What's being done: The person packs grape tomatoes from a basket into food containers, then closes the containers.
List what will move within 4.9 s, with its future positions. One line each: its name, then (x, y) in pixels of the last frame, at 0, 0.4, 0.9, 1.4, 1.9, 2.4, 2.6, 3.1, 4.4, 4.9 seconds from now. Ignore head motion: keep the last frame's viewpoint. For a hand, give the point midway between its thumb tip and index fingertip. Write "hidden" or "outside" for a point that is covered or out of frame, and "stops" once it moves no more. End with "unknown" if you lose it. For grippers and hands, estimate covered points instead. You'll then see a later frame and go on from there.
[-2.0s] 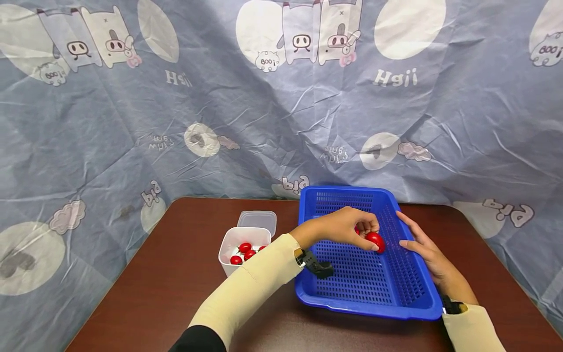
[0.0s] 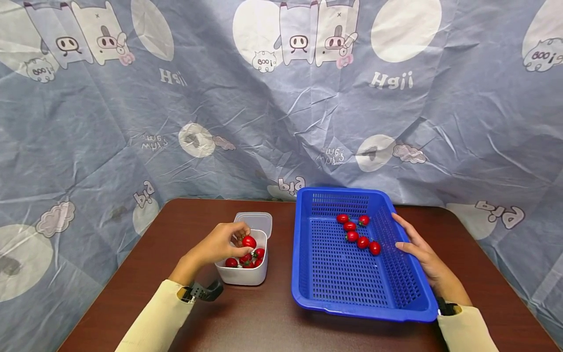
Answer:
red grape tomato: (249, 242) (250, 246) (253, 251) (255, 257) stops
left hand: (255, 245) (257, 247) (259, 248) (259, 246) (268, 233) (292, 222) (304, 219) (337, 208) (386, 229) (388, 243)

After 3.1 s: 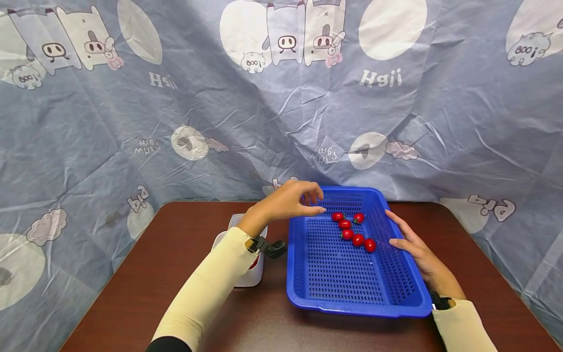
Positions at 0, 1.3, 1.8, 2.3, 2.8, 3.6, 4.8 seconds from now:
left hand: (329, 207) (380, 226) (382, 240) (382, 246) (380, 250) (381, 251) (377, 241)

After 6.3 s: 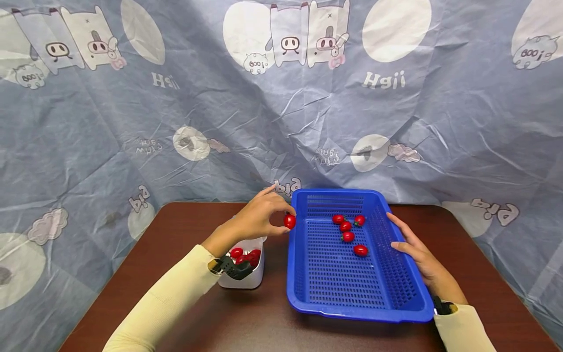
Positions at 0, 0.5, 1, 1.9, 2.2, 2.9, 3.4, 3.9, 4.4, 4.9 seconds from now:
red grape tomato: (289, 221) (261, 226) (240, 242) (237, 249) (230, 254) stops
left hand: (298, 223) (270, 229) (248, 245) (246, 252) (247, 252) (247, 249) (261, 234) (289, 224) (326, 220) (358, 218)

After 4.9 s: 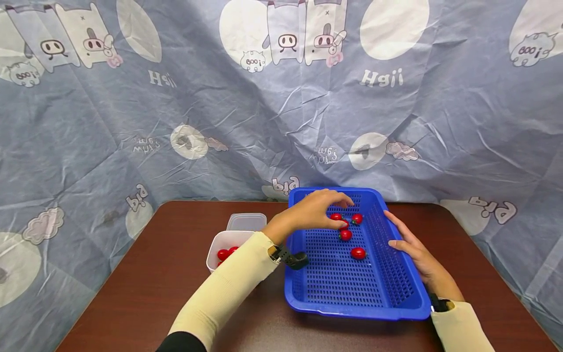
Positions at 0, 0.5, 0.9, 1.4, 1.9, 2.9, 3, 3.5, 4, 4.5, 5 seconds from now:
left hand: (356, 216) (373, 226) (378, 236) (377, 248) (373, 254) (368, 260) (368, 259) (370, 257) (372, 257) (375, 254) (363, 250)

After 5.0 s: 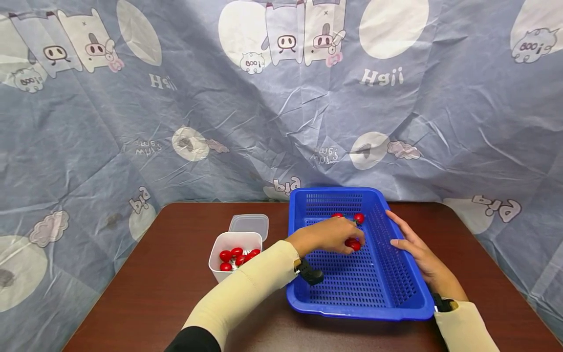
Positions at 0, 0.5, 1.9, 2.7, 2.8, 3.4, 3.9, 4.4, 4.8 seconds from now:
red grape tomato: (354, 244) (332, 234) (250, 234) (237, 242) (237, 243) (239, 251) stops
left hand: (365, 250) (342, 239) (261, 237) (248, 245) (248, 245) (249, 246) (251, 243) (260, 233) (275, 222)

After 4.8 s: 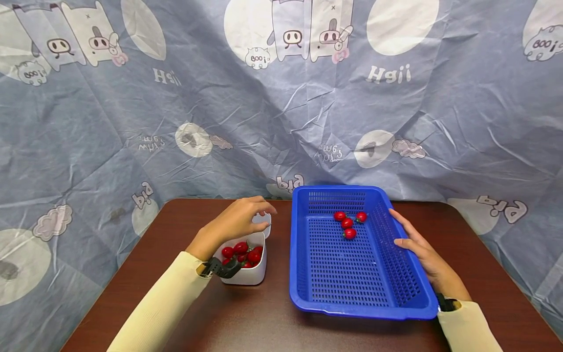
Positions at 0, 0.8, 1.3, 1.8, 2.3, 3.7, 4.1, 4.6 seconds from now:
left hand: (278, 220) (334, 197) (352, 198) (369, 209) (371, 220) (363, 243) (363, 243) (366, 237)

